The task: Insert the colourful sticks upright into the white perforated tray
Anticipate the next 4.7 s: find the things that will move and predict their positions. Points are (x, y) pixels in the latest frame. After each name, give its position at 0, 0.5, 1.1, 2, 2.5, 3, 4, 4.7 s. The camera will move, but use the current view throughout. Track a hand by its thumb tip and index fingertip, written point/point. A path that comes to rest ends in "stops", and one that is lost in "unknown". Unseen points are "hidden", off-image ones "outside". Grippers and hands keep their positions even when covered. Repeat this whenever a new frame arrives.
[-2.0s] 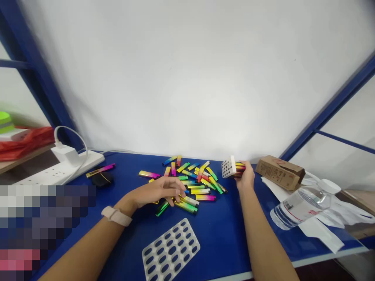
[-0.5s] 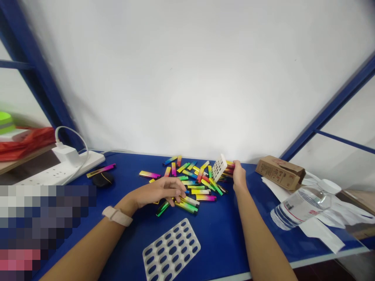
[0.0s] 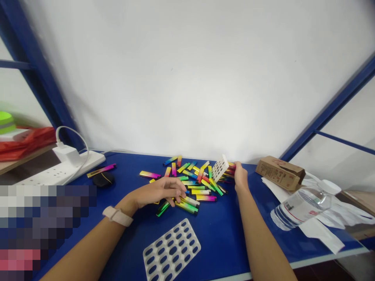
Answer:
bunch of colourful sticks: hidden hidden (231, 171) (231, 171) (231, 171) (230, 175) (246, 187) (248, 187)

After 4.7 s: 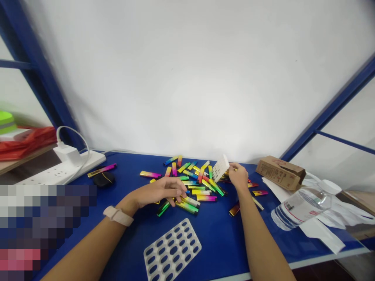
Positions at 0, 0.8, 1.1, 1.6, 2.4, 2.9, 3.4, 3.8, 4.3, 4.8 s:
white perforated tray: (220, 168) (220, 168) (220, 168) (220, 167) (221, 168) (222, 168) (220, 168) (204, 169) stops
left hand: (185, 192)/(187, 194) (185, 192)/(187, 193) (185, 192)/(187, 193) (185, 192)/(187, 194) (185, 192)/(188, 193) (185, 192)/(187, 194) (185, 192)/(187, 193) (185, 193)/(187, 193) (184, 189)/(185, 190) (158, 166)/(159, 162)
right hand: (230, 167)/(227, 165) (226, 168)/(225, 165) (227, 167)/(225, 166) (224, 169)/(225, 166) (224, 172)/(226, 166) (224, 176)/(225, 167) (230, 164)/(223, 161) (212, 169)/(211, 160) (208, 176)/(206, 172) (207, 175)/(208, 174)

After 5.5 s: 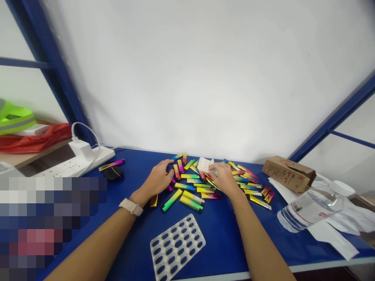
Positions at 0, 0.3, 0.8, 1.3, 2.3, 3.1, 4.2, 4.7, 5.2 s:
white perforated tray: (205, 165) (204, 165) (182, 166) (151, 156) (154, 159) (154, 158) (146, 162) stops
white perforated tray: (177, 246) (177, 246) (177, 246) (177, 246) (176, 243) (178, 221) (182, 219) (185, 217) (185, 217)
red and gold stick: hidden hidden hidden (206, 175) (173, 227) (185, 183) (192, 212) (196, 182) (201, 179)
left hand: (172, 169)/(174, 160) (174, 168)/(177, 161) (180, 164)/(177, 155) (146, 156)/(137, 149) (151, 160)/(143, 151) (154, 160)/(152, 151) (164, 164)/(168, 161) (166, 166)/(170, 162) (167, 166)/(171, 164)
right hand: (210, 173)/(209, 171) (210, 172)/(208, 172) (190, 176)/(184, 176) (200, 173)/(206, 178) (175, 231)/(172, 223) (186, 181)/(186, 182) (189, 241)/(186, 224) (193, 178)/(190, 182) (199, 168)/(200, 183)

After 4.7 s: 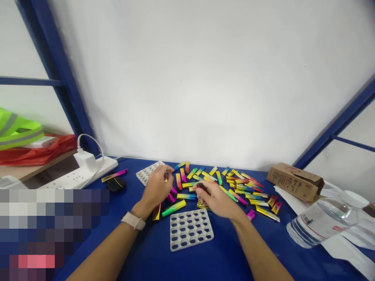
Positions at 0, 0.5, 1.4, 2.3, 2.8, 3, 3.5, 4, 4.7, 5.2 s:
red and gold stick: (200, 193) (206, 189) (188, 197) (178, 213) stops
silver and gold stick: hidden hidden hidden hidden (216, 201) (215, 197) (208, 189) (204, 185) (204, 188) (202, 186)
right hand: (197, 189)/(194, 193) (203, 178)/(204, 194) (184, 199)/(187, 201) (199, 193)/(198, 201) (216, 211)/(217, 209) (211, 204)/(213, 204) (202, 187)/(202, 190) (201, 182)/(199, 187) (204, 178)/(206, 196) (201, 181)/(201, 190)

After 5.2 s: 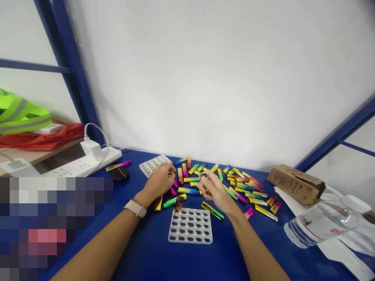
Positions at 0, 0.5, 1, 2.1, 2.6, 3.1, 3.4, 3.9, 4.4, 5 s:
silver and gold stick: (204, 180) (187, 202) (187, 204) stops
blue and gold stick: (188, 190) (188, 190) (188, 190) (188, 192) (200, 182) (206, 175) (207, 177) (210, 181) (203, 189) (195, 201)
right hand: (203, 176)/(202, 184) (184, 202)/(185, 202) (185, 207)/(186, 204) (193, 198)/(192, 192) (198, 180)/(196, 179) (207, 172)/(201, 172) (202, 175)/(201, 174) (210, 171)/(208, 185) unknown

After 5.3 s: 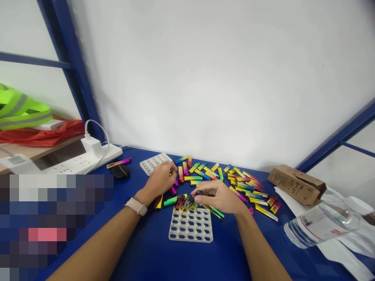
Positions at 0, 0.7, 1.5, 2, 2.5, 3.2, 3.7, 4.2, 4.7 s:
silver and gold stick: hidden (205, 183) (206, 186) (212, 168) (215, 172) (217, 178) (219, 176) (204, 200) (203, 204)
right hand: (196, 198)/(192, 198) (207, 179)/(202, 186) (207, 189)/(206, 190) (212, 171)/(214, 164) (209, 171)/(210, 169) (215, 167)/(215, 181) (221, 164)/(213, 176) (204, 199)/(200, 196) (201, 210)/(200, 206)

